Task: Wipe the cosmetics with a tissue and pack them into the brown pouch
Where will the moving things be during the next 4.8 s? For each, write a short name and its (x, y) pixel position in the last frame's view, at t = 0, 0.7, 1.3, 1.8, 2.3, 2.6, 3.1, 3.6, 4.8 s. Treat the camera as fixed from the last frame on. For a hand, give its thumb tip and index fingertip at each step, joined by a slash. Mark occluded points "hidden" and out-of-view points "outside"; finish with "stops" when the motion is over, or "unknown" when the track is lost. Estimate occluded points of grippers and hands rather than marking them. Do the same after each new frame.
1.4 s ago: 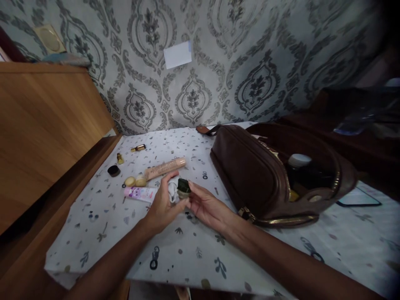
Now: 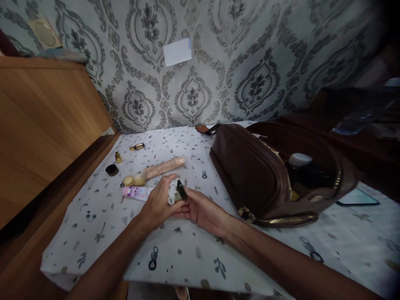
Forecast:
green jar with dark lid: (180, 192) (185, 193) (187, 182) (182, 189) (192, 187) (329, 141) (305, 175) (288, 172) (287, 180)
crumpled white tissue: (173, 192) (176, 198) (178, 198) (166, 189) (166, 196) (178, 197) stops
left hand: (183, 200)/(178, 176) (182, 199)/(189, 187) (181, 197)/(187, 193) (170, 184)/(172, 183) (178, 189)/(174, 185) (190, 193)/(183, 194) (192, 192)/(184, 193) (192, 194)/(184, 194) (190, 196)/(183, 196)
right hand: (183, 186)/(177, 195) (185, 182)/(183, 188) (193, 177)/(186, 184) (186, 180)/(182, 187) (191, 201)/(191, 172) (355, 154)/(364, 123) (313, 187)/(293, 164) (301, 183)/(291, 165) (310, 195)/(292, 180)

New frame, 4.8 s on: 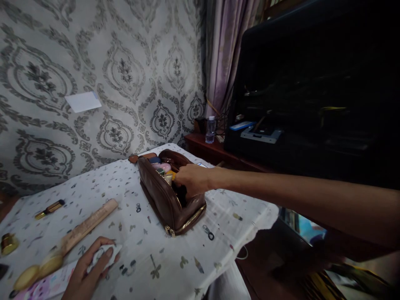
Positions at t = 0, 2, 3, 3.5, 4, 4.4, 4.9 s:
crumpled white tissue: (104, 257) (104, 247) (105, 241) (104, 244) (101, 248) (89, 250) (47, 257)
left hand: (115, 245)/(113, 247) (116, 234)/(104, 241) (116, 227)/(105, 236) (113, 231)/(106, 238) (112, 237)/(109, 241) (96, 240)/(98, 242) (49, 249)/(60, 240)
right hand: (187, 198)/(181, 190) (186, 212)/(180, 211) (193, 214)/(186, 215) (190, 196)/(188, 202) (159, 255)/(173, 265) (96, 255)/(104, 265) (90, 260)/(102, 263)

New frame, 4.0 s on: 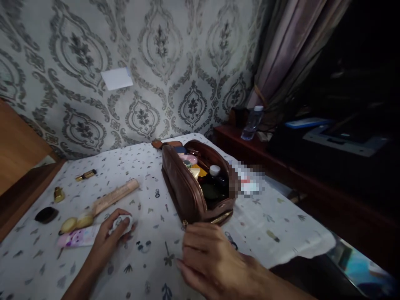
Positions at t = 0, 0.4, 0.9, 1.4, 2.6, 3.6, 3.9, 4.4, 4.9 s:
crumpled white tissue: (122, 223) (112, 222) (81, 218) (84, 214) (115, 228) (116, 240) (110, 244) (109, 246) (110, 236)
small jar with yellow lid: (84, 220) (84, 220) hidden hidden (127, 227) (130, 227) (122, 235) (121, 238) (125, 225)
left hand: (132, 217)/(129, 218) (118, 215)/(120, 217) (82, 212)/(90, 206) (86, 213)/(92, 207) (115, 210)/(125, 211) (120, 219)/(128, 216) (122, 223)/(127, 219) (122, 222)/(123, 220) (118, 210)/(123, 224)
right hand: (179, 258)/(192, 272) (118, 230)/(123, 241) (112, 233)/(122, 237) (113, 235)/(121, 240) (112, 249)/(116, 231) (118, 246)/(118, 229) (113, 257)/(110, 234) (113, 260)/(109, 238) (116, 243)/(113, 224)

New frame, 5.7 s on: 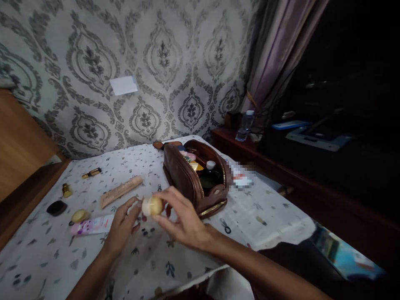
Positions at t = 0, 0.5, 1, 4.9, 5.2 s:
small jar with yellow lid: (152, 206) (209, 169) (206, 181) hidden hidden
left hand: (142, 199)/(144, 202) (193, 185)/(200, 184) (192, 189)/(201, 186) stops
right hand: (155, 216)/(152, 198) (213, 174)/(210, 164) (209, 185)/(203, 181) unknown

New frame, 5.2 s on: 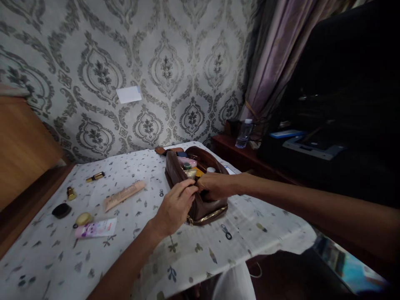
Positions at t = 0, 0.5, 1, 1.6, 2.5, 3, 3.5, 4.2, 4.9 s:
crumpled white tissue: hidden hidden hidden (124, 212) (136, 208) (139, 222) (137, 220) (134, 217) (140, 215)
small jar with yellow lid: (84, 219) (84, 219) (103, 216) (130, 212) (140, 220) (142, 210) (141, 217) (142, 211) (141, 213)
left hand: (193, 195)/(201, 190) (170, 203)/(177, 193) (89, 209)/(86, 207) (132, 206)/(132, 206) (136, 199)/(138, 197) (141, 207)/(139, 201) unknown

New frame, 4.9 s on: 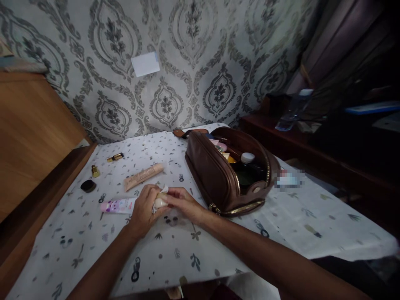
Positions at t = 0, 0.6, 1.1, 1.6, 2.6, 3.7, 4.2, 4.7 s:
crumpled white tissue: (160, 200) (159, 199) (154, 193) (156, 200) (152, 201) (162, 206) (230, 192) (226, 196)
small jar with yellow lid: (161, 199) (160, 201) (159, 193) (161, 196) (162, 192) (175, 193) (272, 151) (250, 174)
left hand: (167, 203)/(163, 195) (160, 199)/(158, 203) (157, 195)/(157, 190) (164, 199)/(162, 186) (161, 198)/(155, 201) (175, 202)/(172, 198) (245, 181)/(250, 168) (229, 184)/(236, 176)
right hand: (161, 196)/(160, 201) (161, 196)/(159, 200) (162, 194)/(157, 190) (163, 190)/(163, 194) (162, 197)/(161, 186) (174, 207)/(173, 180) (280, 158)/(269, 140) (253, 178)/(245, 175)

